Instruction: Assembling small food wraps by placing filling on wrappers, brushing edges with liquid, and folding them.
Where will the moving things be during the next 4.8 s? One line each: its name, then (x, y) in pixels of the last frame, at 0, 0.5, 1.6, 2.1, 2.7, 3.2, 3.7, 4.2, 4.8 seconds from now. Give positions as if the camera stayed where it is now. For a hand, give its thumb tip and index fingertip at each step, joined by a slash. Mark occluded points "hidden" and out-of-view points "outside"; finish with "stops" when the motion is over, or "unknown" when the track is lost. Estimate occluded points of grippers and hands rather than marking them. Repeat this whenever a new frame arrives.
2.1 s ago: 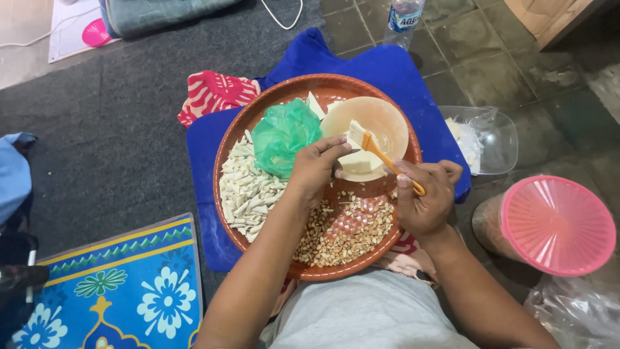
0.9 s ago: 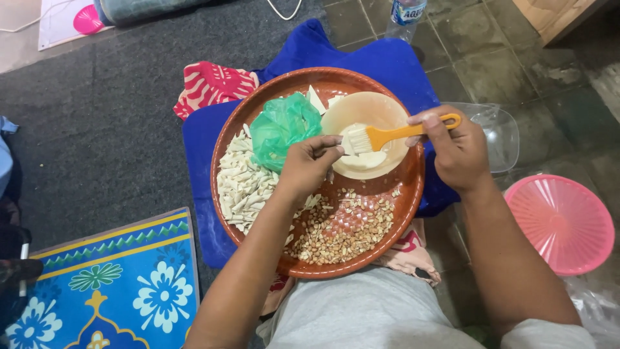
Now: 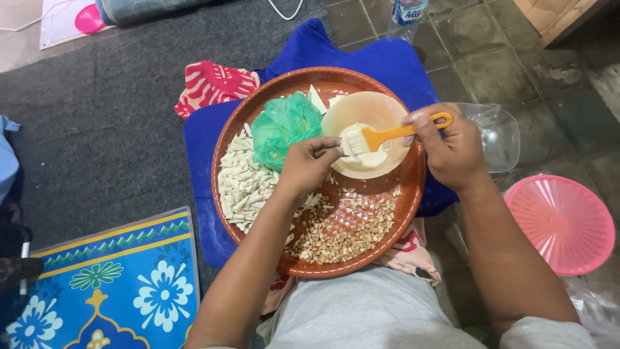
orange pastry brush: (393, 133) (404, 126) (398, 120) stops
left hand: (337, 151)/(338, 144) (327, 148)/(326, 140) (331, 151)/(334, 139) (334, 153)/(336, 141) (340, 160)/(339, 153) (343, 163)/(343, 153) (350, 161)/(343, 154) (350, 157)/(345, 154) (345, 155)/(342, 154)
right hand: (414, 117)/(403, 121) (415, 118)/(417, 108) (352, 236)/(352, 227) (353, 213)/(352, 205) (349, 155)/(349, 151) (354, 155)/(357, 150) (360, 156)/(357, 154) (369, 163)/(356, 153) (371, 155)/(363, 139)

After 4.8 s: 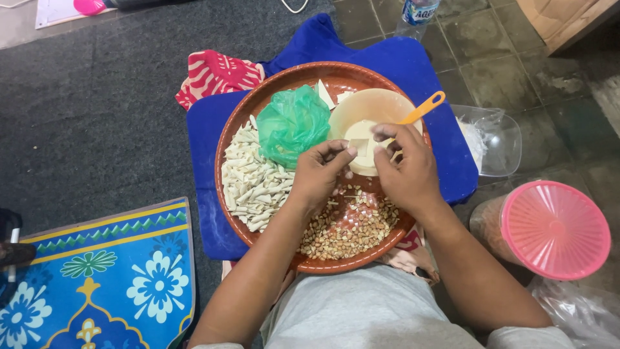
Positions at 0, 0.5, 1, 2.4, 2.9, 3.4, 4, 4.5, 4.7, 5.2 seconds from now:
left hand: (352, 151)/(349, 149) (355, 154)/(348, 153) (361, 153)/(349, 153) (368, 158)/(352, 158) (360, 152)/(351, 151) (360, 154)/(354, 152) (359, 148)/(355, 151) (361, 153)/(353, 152) (364, 154)/(353, 152) (366, 145)/(357, 140)
right hand: (380, 151)/(372, 135) (372, 147)/(368, 146) (372, 146)/(369, 148) (382, 156)/(366, 154) (379, 156)/(363, 148) (374, 156)/(371, 150) (371, 150)/(373, 147) (371, 157)/(367, 149) (373, 161)/(367, 147) (369, 163)/(367, 138)

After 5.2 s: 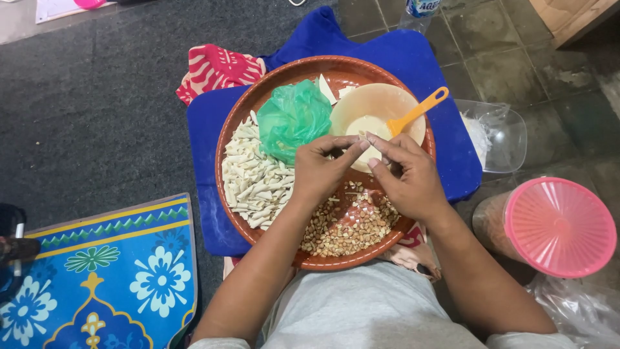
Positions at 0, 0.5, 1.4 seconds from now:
small white dough wrapper: (364, 138) (359, 141) (343, 126)
left hand: (367, 145)/(358, 140) (356, 142)/(356, 144) (338, 133)/(343, 139)
right hand: (370, 163)/(368, 138) (373, 160)/(366, 140) (363, 166)/(349, 144)

